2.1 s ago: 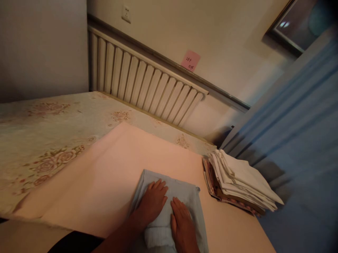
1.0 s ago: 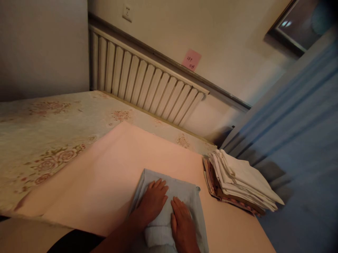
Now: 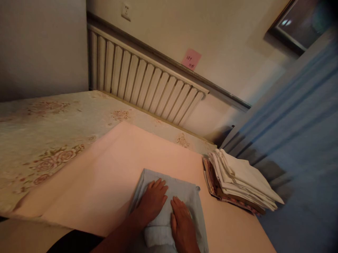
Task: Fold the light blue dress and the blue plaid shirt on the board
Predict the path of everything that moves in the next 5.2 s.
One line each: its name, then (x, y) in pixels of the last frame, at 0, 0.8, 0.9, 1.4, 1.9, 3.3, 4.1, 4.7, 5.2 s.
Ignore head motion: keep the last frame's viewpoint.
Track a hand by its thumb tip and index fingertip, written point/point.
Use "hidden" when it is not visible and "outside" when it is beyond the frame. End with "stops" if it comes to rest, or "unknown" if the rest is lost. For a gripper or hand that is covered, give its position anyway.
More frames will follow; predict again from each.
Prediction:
left hand: (165, 195)/(169, 188) (165, 195)/(169, 188) (165, 195)/(169, 188) (165, 195)/(169, 188) (165, 195)/(169, 189) (165, 195)/(169, 188) (165, 195)/(169, 188) (162, 195)/(166, 187) (178, 200)/(180, 191)

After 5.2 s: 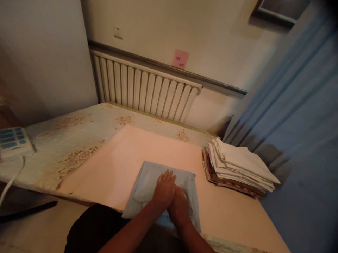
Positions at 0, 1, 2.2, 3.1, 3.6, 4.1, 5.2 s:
light blue folded dress: (164, 193) (164, 193) (167, 193) (178, 181) (243, 142) (248, 148) (241, 150)
left hand: (171, 183)/(174, 177) (167, 188)/(170, 180) (142, 185)/(139, 175) (164, 163)/(164, 160) (223, 135)/(222, 130) (228, 141)/(228, 137) (222, 144)/(218, 136)
right hand: (169, 196)/(166, 184) (171, 194)/(169, 184) (193, 202)/(197, 193) (202, 181)/(197, 173) (266, 144)/(262, 139) (269, 153)/(265, 148) (264, 152)/(261, 146)

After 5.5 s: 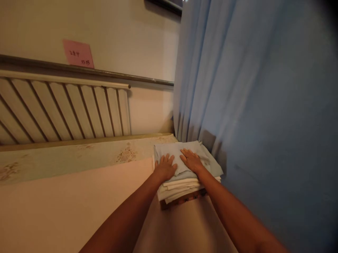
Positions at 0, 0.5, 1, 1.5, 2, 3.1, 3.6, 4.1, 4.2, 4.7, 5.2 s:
left hand: (176, 163)/(173, 155) (153, 183)/(152, 174) outside outside outside outside outside outside outside outside outside

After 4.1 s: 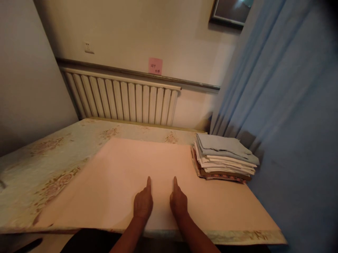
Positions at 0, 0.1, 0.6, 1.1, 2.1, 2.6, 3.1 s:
left hand: (146, 193)/(148, 178) (146, 193)/(148, 178) (146, 193)/(148, 178) (146, 193)/(149, 178) (146, 194)/(149, 178) (148, 193)/(152, 188) (147, 185)/(151, 181)
right hand: (176, 194)/(176, 178) (176, 194)/(176, 178) (176, 194)/(176, 178) (176, 194)/(176, 178) (176, 194)/(176, 179) (199, 162)/(195, 161) (222, 148)/(224, 150)

